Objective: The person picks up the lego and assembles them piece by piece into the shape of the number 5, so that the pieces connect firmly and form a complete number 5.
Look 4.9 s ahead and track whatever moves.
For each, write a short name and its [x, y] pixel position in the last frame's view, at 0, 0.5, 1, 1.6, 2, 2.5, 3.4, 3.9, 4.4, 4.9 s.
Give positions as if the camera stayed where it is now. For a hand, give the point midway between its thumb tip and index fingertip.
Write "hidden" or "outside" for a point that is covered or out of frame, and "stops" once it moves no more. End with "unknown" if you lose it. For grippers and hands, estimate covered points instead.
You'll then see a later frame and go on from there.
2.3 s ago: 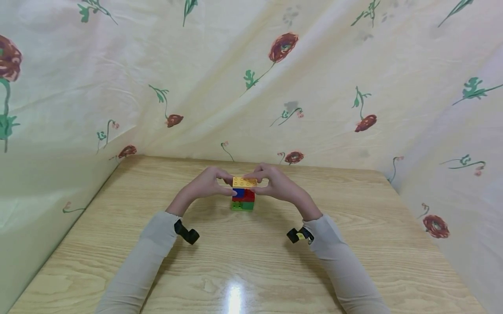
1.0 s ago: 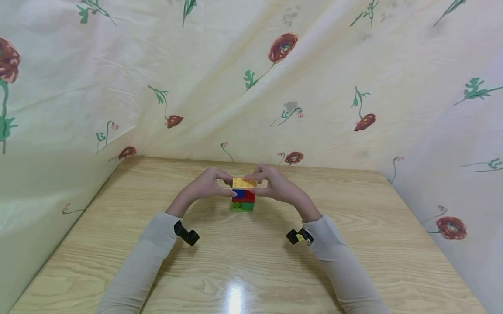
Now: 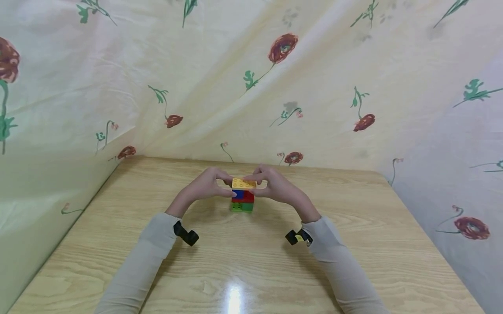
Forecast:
left hand: [245, 192] [245, 193] [245, 193] [245, 194] [245, 193] [245, 191] [242, 189] [243, 184] [243, 177] [242, 176]
right hand: [255, 186] [255, 187] [254, 189] [255, 189] [256, 185] [260, 193] [260, 201] [262, 198] [263, 193] [262, 194]

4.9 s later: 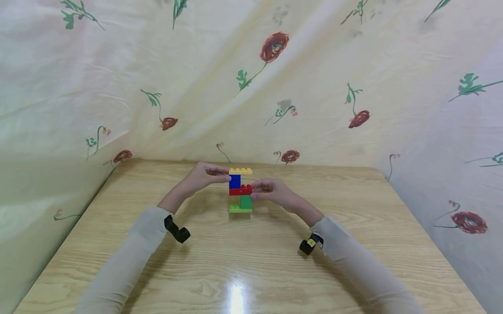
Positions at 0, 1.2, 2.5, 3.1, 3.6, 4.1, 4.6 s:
left hand: [238, 176] [238, 181] [241, 183] [241, 184] stops

